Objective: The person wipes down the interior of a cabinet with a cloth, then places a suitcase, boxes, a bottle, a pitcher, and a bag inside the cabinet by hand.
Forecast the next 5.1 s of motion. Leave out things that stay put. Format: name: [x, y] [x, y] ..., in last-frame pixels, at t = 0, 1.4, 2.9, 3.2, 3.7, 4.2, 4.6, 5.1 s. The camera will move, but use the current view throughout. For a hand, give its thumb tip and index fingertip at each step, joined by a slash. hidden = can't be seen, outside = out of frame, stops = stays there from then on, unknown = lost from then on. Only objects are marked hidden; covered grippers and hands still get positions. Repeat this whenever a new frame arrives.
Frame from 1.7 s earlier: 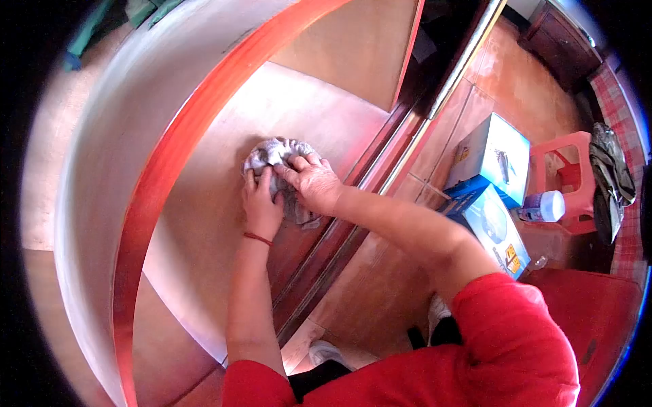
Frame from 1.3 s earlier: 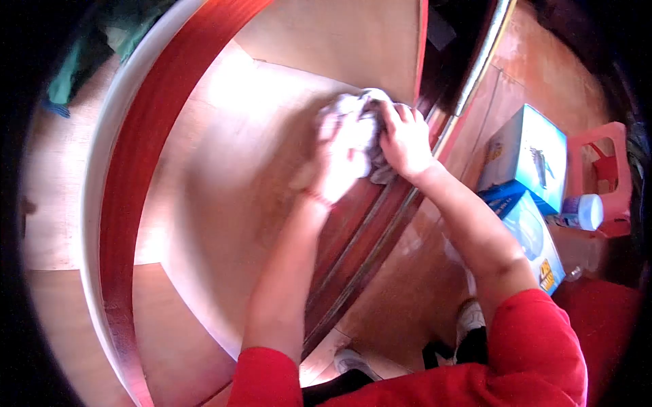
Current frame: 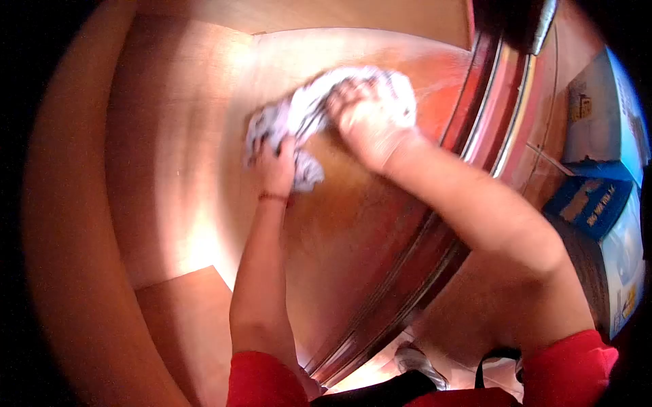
gray striped cleaning cloth: [321, 110] [359, 70] [307, 58] [437, 68] [268, 51] [249, 65] [294, 148] [248, 189]
left hand: [290, 138]/[271, 132] [339, 83]/[338, 52] [310, 60]/[309, 43] [415, 94]/[441, 65] [270, 40]/[268, 30] [218, 80]/[218, 84] [270, 122]/[266, 116] [263, 192]/[256, 177]
right hand: [349, 120]/[338, 97] [323, 131]/[325, 132] [316, 127]/[308, 114] [309, 147]/[309, 146] [299, 82]/[291, 80] [302, 37]/[287, 34] [371, 199]/[367, 194] [281, 184]/[287, 183]

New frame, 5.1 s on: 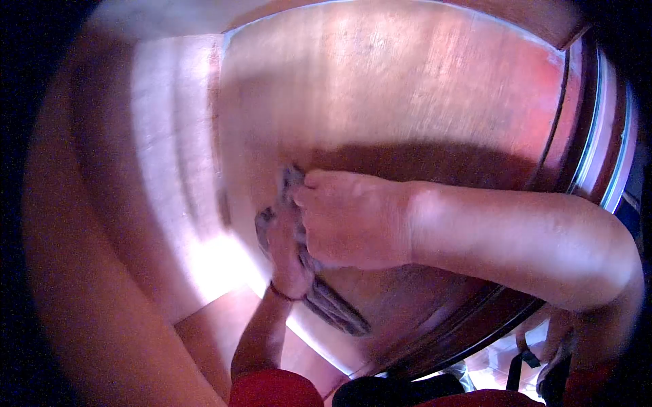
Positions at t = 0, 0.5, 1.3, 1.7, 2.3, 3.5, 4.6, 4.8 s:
gray striped cleaning cloth: [301, 249] [243, 104] [260, 84] [361, 18] [235, 245] [250, 283] [302, 322] [324, 337]
left hand: [327, 252]/[308, 225] [222, 40]/[214, 43] [270, 49]/[254, 39] [394, 31]/outside [224, 232]/[224, 233] [231, 269]/[225, 266] unknown
right hand: [403, 300]/[411, 292] [309, 176]/[307, 160] [295, 204]/[293, 183] [316, 145]/[308, 126] [263, 180]/[260, 164] [279, 210]/[261, 190] unknown

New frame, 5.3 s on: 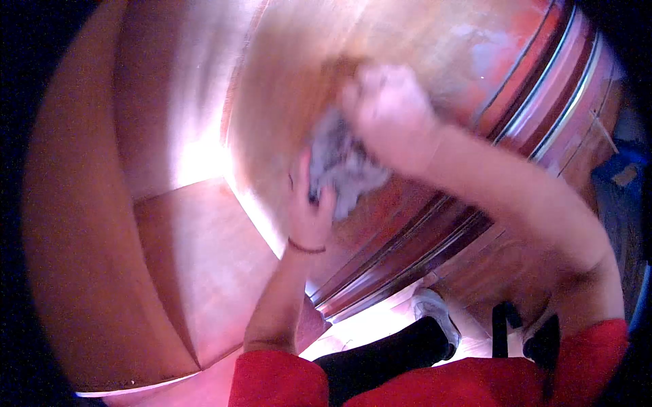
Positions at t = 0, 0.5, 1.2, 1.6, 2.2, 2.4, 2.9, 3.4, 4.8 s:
gray striped cleaning cloth: [344, 163] [377, 127] [460, 40] [338, 176] [269, 156] [254, 159] [243, 167] [261, 195] hidden
left hand: [334, 183]/[309, 149] [383, 189]/[381, 155] [481, 91]/[473, 49] [335, 226]/[316, 194] [272, 186]/[257, 172] [246, 186]/[241, 175] [242, 178]/[234, 185] [250, 187]/[239, 187] unknown
right hand: [363, 114]/[361, 100] [416, 174]/[399, 132] [512, 51]/[499, 17] [364, 219]/[351, 194] [281, 175]/[275, 157] [266, 169]/[261, 155] [259, 174]/[257, 158] [274, 211]/[262, 200] unknown

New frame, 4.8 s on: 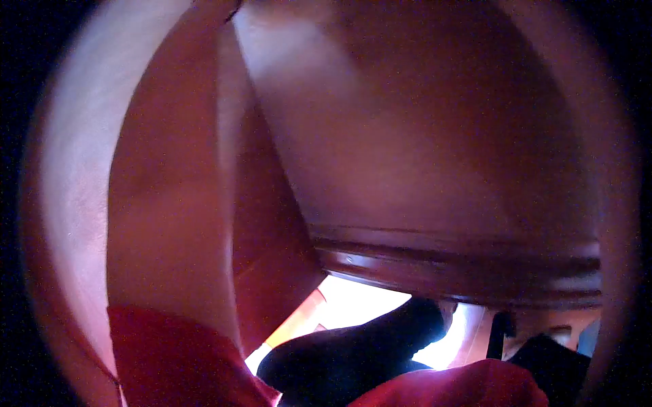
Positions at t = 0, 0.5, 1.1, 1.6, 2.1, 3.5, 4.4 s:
gray striped cleaning cloth: hidden hidden [375, 144] [453, 238] [378, 210] [437, 369] [557, 292]

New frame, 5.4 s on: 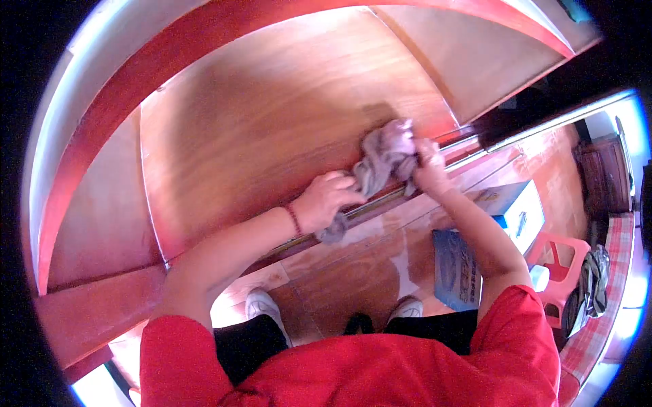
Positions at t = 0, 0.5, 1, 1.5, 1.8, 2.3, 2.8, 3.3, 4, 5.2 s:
gray striped cleaning cloth: [382, 163] [374, 178] [422, 147] [433, 152] [424, 159] [276, 229] [307, 227] [203, 284] [207, 273] [136, 346]
left hand: [344, 205]/[359, 199] [321, 230]/[337, 230] [391, 200]/[415, 193] [384, 203]/[407, 199] [370, 211]/[394, 207] [252, 261]/[261, 263] [264, 270]/[272, 249] [188, 288]/[186, 275] [182, 266]/[177, 256] [116, 350]/[110, 342]
right hand: [411, 160]/[407, 146] [437, 156]/[431, 140] [442, 143]/[450, 130] [461, 140]/[474, 127] [446, 156]/[456, 137] [300, 243]/[292, 225] [357, 227]/[342, 209] [222, 288]/[206, 280] [227, 277]/[205, 266] [153, 331]/[133, 318]

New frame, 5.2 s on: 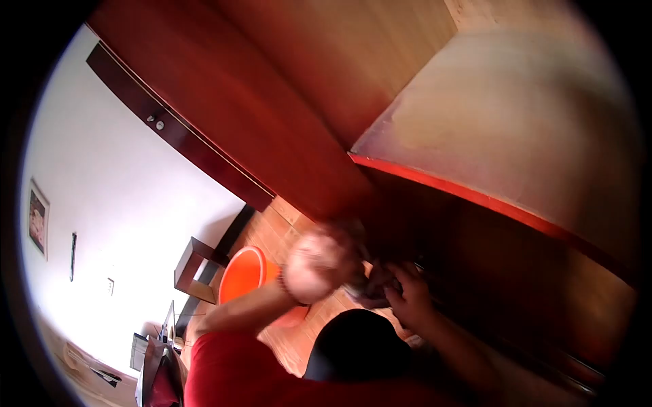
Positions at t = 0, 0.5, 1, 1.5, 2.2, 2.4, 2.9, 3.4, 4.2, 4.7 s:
gray striped cleaning cloth: [367, 280] [389, 287] [373, 256] [408, 298] [523, 406] hidden hidden hidden [483, 334] [450, 320]
left hand: [352, 263]/[360, 256] [377, 275]/[390, 264] [372, 247]/[380, 223] [421, 295]/[432, 277] [519, 380]/[535, 381] unknown
right hand: [385, 287]/[385, 264] [394, 290]/[397, 267] [376, 276]/[387, 245] [398, 311]/[400, 303] outside/[545, 402] unknown

